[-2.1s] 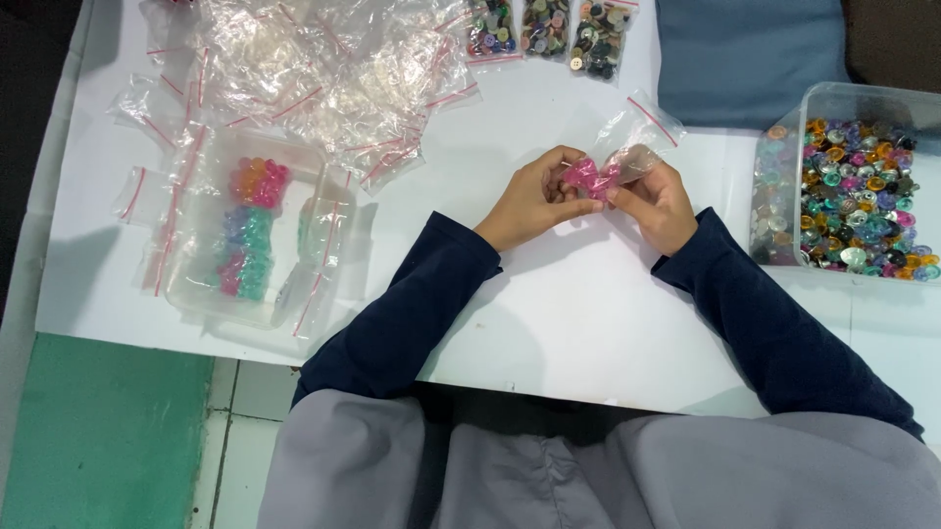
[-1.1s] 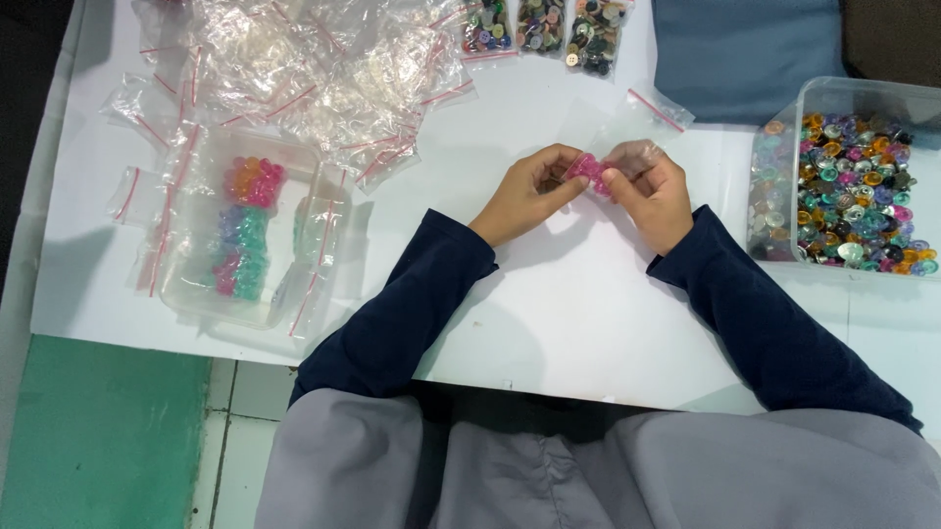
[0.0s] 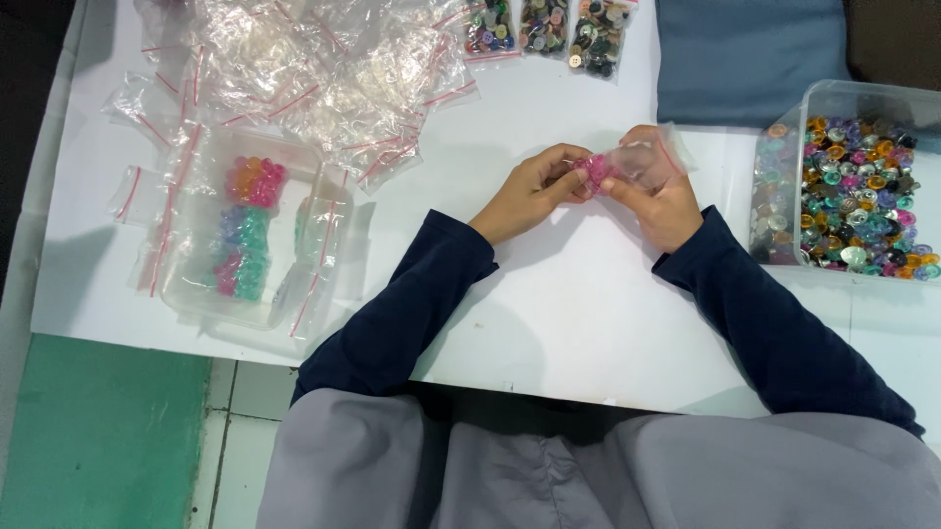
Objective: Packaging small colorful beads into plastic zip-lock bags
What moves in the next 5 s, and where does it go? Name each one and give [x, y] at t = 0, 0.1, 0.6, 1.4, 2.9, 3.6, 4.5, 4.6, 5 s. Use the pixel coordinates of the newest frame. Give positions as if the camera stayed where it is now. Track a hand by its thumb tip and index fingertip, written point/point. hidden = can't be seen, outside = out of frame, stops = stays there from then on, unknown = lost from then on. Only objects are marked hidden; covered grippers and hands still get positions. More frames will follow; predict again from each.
left hand: [584, 174]/[598, 160] [586, 177]/[598, 162] [593, 180]/[598, 167] [593, 179]/[600, 168] [598, 199]/[598, 179] [598, 190]/[598, 174] [595, 174]/[596, 174] stops
right hand: [598, 187]/[622, 148] [602, 187]/[629, 146] [607, 183]/[623, 140] [607, 181]/[621, 145] [612, 171]/[613, 163] [611, 175]/[618, 150] [601, 186]/[609, 157] [599, 187]/[606, 158] [611, 179]/[611, 158]

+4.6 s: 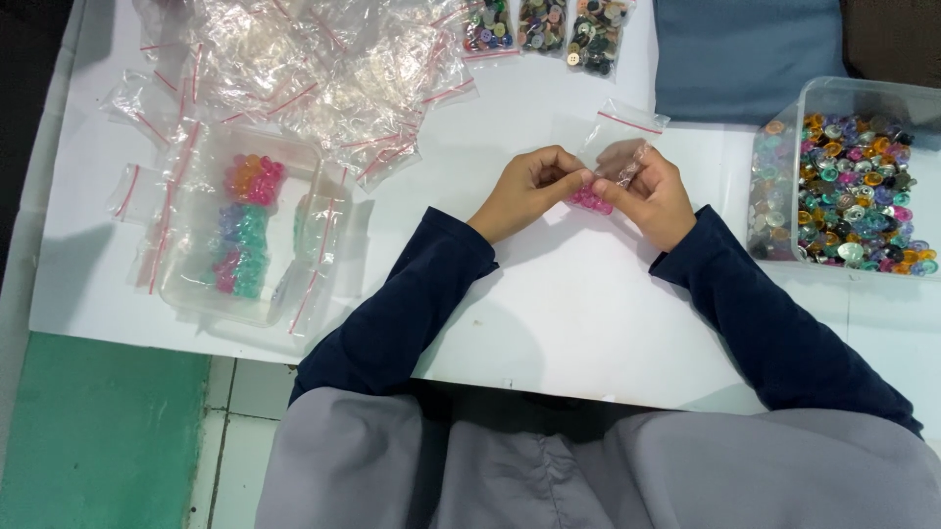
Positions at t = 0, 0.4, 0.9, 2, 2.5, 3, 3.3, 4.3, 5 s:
zip-lock bag of pink beads: [606, 169] [609, 172] [612, 177] [597, 196] [585, 196] [585, 201] [588, 204] [586, 213] [585, 222]
left hand: [591, 174]/[592, 175] [588, 175]/[592, 169] [588, 180]/[591, 170] [586, 172]/[589, 162] [576, 161]/[574, 165] [574, 162]/[571, 168] [578, 168]/[573, 172] [586, 171]/[579, 178] [592, 176]/[584, 182]
right hand: [597, 186]/[603, 157] [608, 177]/[608, 157] [596, 186]/[599, 161] [578, 219]/[580, 208] [606, 166]/[596, 172] [617, 160]/[600, 174] [619, 161]/[603, 178] [607, 172]/[600, 181] [597, 181]/[596, 184]

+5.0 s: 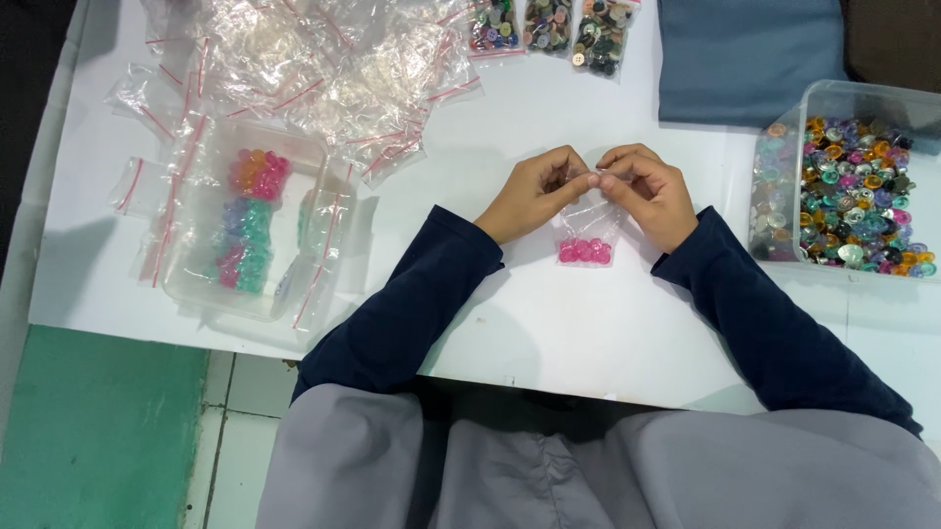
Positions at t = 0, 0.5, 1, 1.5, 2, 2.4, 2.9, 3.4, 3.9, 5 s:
zip-lock bag of pink beads: [588, 222] [587, 219] [585, 207] [581, 182] [620, 154] [612, 155] [618, 152] [605, 155] [610, 166] [604, 166]
left hand: [596, 176]/[587, 182] [594, 176]/[581, 185] [588, 162]/[576, 179] [562, 131]/[562, 150] [591, 177]/[590, 168] [582, 174]/[586, 166] [588, 187]/[587, 174] [587, 183]/[587, 183] [590, 184]/[593, 173] [588, 177]/[584, 178]
right hand: [600, 182]/[600, 185] [604, 180]/[601, 185] [615, 165]/[623, 184] [577, 201]/[582, 191] [615, 166]/[612, 164] [606, 172]/[605, 171] [618, 168]/[615, 163] [609, 178]/[608, 155] [610, 174]/[611, 166] [608, 177]/[604, 168]

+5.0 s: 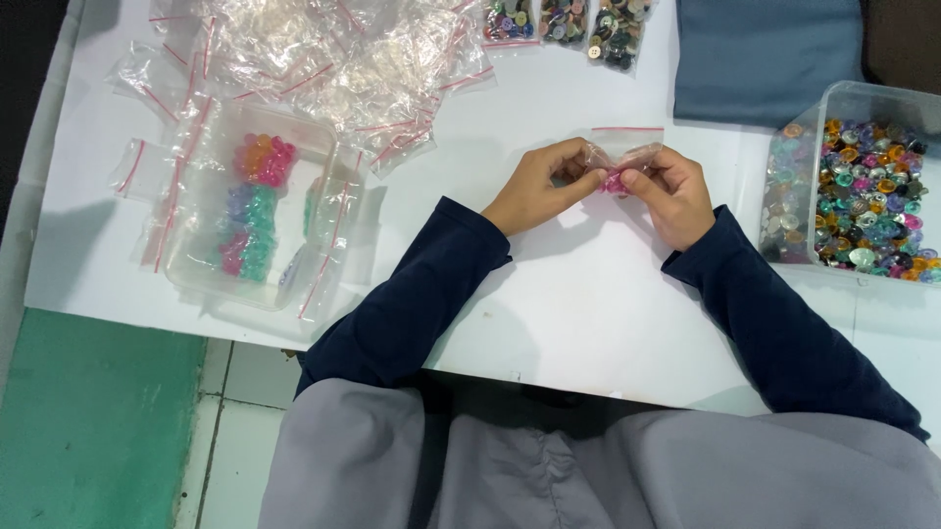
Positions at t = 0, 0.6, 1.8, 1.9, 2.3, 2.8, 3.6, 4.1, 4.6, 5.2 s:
zip-lock bag of pink beads: [617, 162] [616, 161] [607, 164] [606, 164] [608, 157] [616, 165] [534, 146] [224, 213] [252, 209] [254, 209]
left hand: [601, 172]/[597, 173] [600, 166]/[597, 168] [611, 191]/[602, 170] [611, 190]/[602, 171] [609, 187]/[595, 178] [604, 174]/[599, 165] [513, 168]/[513, 159] [171, 233]/[191, 236] [200, 225]/[211, 252] [209, 220]/[184, 244]
right hand: [621, 173]/[617, 164] [646, 157]/[624, 159] [624, 168]/[616, 169] [622, 167]/[615, 168] [618, 171]/[614, 173] [626, 165]/[621, 166] [535, 168]/[530, 162] [226, 212]/[219, 213] [268, 192]/[262, 172] [287, 232]/[290, 227]

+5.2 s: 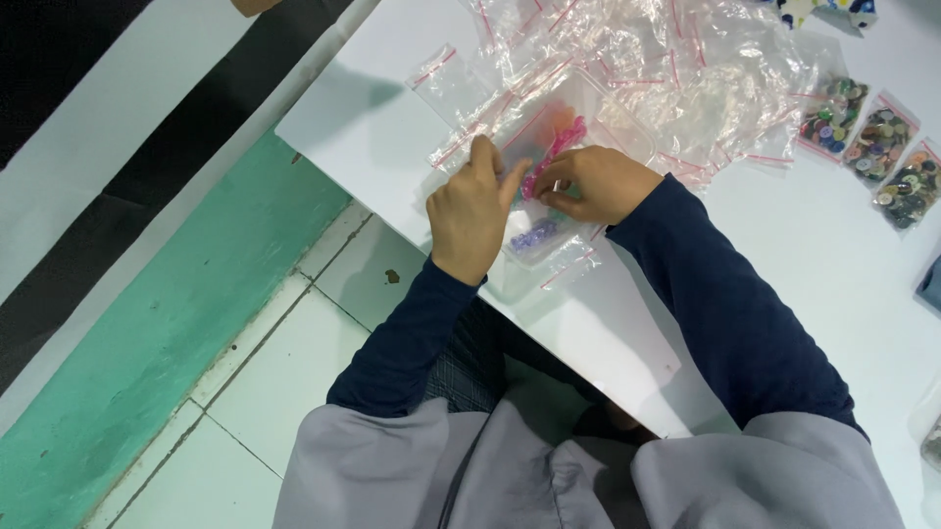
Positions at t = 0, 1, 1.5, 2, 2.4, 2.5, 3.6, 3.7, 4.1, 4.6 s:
left hand: [530, 165]/[495, 173] [530, 203]/[518, 191] [534, 198]/[527, 196] [640, 249]/[636, 214] [675, 302]/[665, 286] [692, 303]/[696, 281] outside outside outside outside
right hand: [541, 200]/[539, 195] [545, 195]/[546, 186] [541, 185]/[547, 184] [635, 214]/[640, 206] [703, 312]/[705, 291] [724, 327]/[728, 300] outside outside outside outside

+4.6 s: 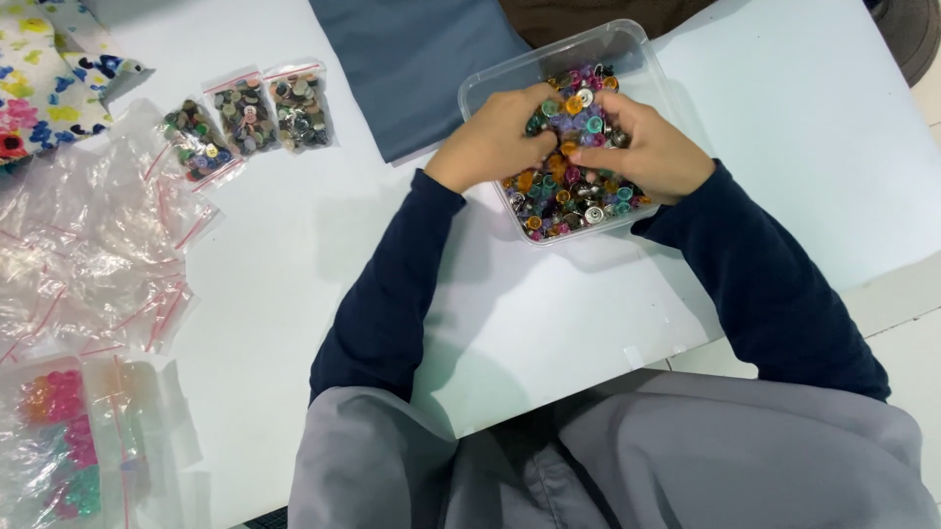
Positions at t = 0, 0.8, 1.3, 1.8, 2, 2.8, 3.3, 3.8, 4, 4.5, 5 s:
small purple bead: hidden hidden hidden hidden hidden hidden [549, 120] [377, 184] [362, 210] [379, 214] [374, 211]
left hand: [550, 132]/[563, 108] [549, 111]/[571, 95] [564, 123]/[575, 97] [567, 114]/[570, 103] [567, 112]/[559, 111] [572, 102]/[550, 144] [549, 127]/[553, 112] [383, 195]/[368, 172] [370, 212]/[364, 199] [384, 221]/[381, 209] [379, 218]/[377, 205]
right hand: [569, 157]/[561, 119] [592, 144]/[572, 103] [596, 119]/[578, 109] [595, 118]/[578, 117] [599, 111]/[570, 116] [588, 119]/[586, 112] [573, 106]/[571, 120] [398, 217]/[407, 207] [384, 198]/[402, 194] [402, 204]/[408, 193] [407, 201]/[414, 192]

